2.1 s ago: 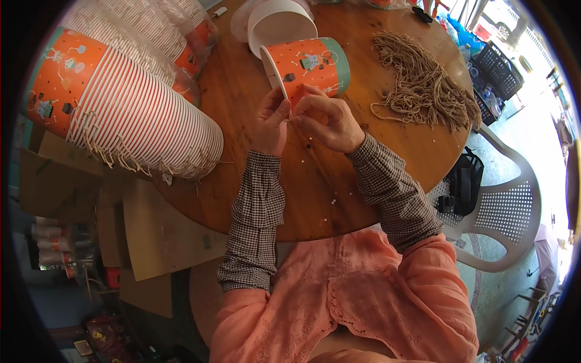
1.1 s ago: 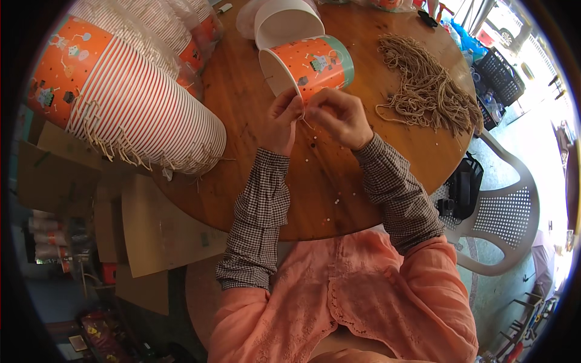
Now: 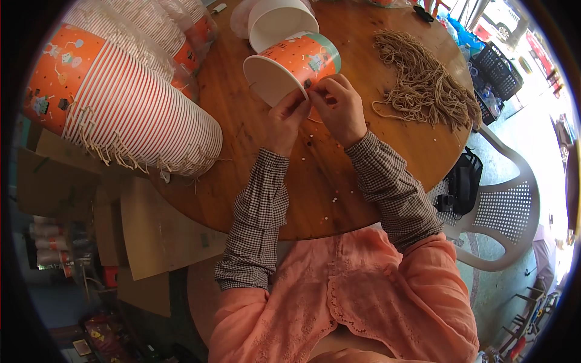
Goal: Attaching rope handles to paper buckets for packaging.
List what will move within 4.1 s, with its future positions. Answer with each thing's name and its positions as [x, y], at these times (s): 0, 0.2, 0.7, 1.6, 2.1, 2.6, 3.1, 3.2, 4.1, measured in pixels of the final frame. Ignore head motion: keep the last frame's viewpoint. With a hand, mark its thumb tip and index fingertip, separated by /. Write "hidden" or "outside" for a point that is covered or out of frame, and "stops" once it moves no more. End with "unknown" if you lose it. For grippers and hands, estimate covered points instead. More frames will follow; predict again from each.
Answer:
orange printed paper bucket: [292, 66] [294, 65] [294, 63] [294, 62] [293, 62] [286, 69] [281, 74] stops
short piece of tan rope: [311, 116] [311, 117] [301, 99] [305, 94] [303, 98] [307, 98] [298, 99] [297, 102] [315, 101]
left hand: [308, 102]/[308, 87] [306, 102]/[307, 94] [301, 101]/[295, 95] [303, 101]/[302, 95] [298, 100]/[299, 96] [310, 104]/[303, 90] [295, 103]/[292, 94] [291, 101]/[290, 95] [299, 100]/[304, 81]
right hand: [314, 94]/[317, 90] [315, 96]/[317, 90] [310, 98]/[305, 89] [317, 94]/[313, 81] [313, 101]/[308, 89] [315, 94]/[311, 87] [303, 110]/[297, 103] [302, 109]/[297, 101] [320, 101]/[314, 98]

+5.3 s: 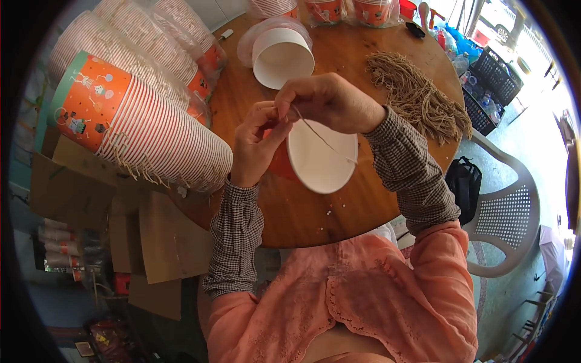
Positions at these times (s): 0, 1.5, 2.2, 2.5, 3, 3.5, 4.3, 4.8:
orange printed paper bucket: [316, 154] [328, 151] stops
short piece of tan rope: [318, 136] [317, 154] [302, 139] [300, 150] [296, 142] [298, 149] [307, 145] [351, 117]
left hand: [287, 119]/[288, 111] [278, 160]/[284, 157] [283, 164]/[289, 159] [282, 163]/[288, 157] [284, 162]/[287, 156] [299, 157]/[297, 148] [274, 152]/[283, 152] [283, 159]/[290, 148]
right hand: [292, 115]/[285, 116] [316, 160]/[309, 155] [307, 154]/[294, 139] [301, 151]/[299, 146] [311, 141]/[310, 137] [313, 144]/[308, 140] [312, 163]/[301, 142] [308, 168]/[294, 150]

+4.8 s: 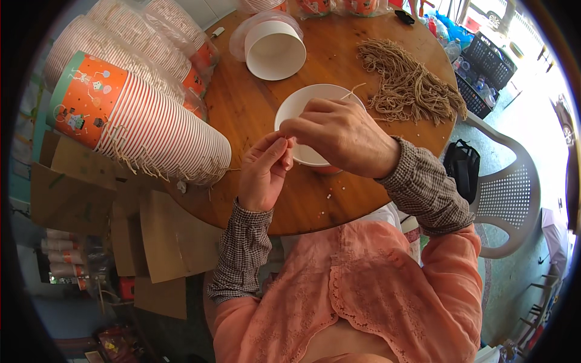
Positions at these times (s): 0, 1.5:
short piece of tan rope: [345, 96] [349, 109]
left hand: [281, 142]/[288, 130] [295, 138]/[296, 131]
right hand: [306, 147]/[291, 129] [313, 142]/[313, 135]

